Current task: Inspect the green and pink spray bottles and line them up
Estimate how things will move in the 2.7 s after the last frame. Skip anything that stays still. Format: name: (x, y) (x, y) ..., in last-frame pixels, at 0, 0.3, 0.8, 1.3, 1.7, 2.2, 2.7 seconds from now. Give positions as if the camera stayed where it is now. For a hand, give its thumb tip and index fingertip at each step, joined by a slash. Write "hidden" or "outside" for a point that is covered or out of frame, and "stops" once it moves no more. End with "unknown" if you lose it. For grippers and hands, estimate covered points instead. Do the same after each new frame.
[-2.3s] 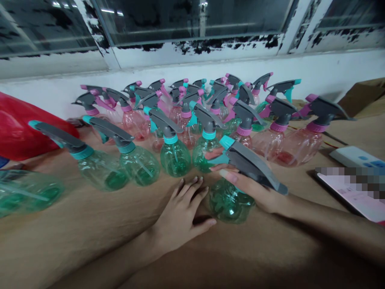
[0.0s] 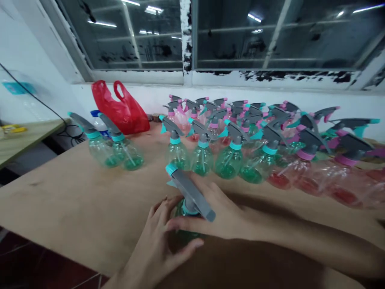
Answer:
green spray bottle with grey and teal trigger: (188, 212) (154, 192) (143, 161) (149, 151) stops
green spray bottle with grey and teal trigger: (176, 150) (176, 150) (176, 150) (174, 152) (171, 158) (192, 188) (245, 199)
left hand: (195, 235)/(190, 202) (158, 207)/(147, 182) (148, 169)/(137, 155) (151, 161)/(141, 148) (152, 159)/(141, 142) (196, 209)/(186, 175) (257, 227)/(248, 187)
right hand: (169, 228)/(169, 177) (162, 220)/(164, 176) (170, 137)/(173, 125) (166, 128)/(170, 121) (160, 132)/(162, 124) (183, 165)/(178, 149) (267, 217)/(252, 172)

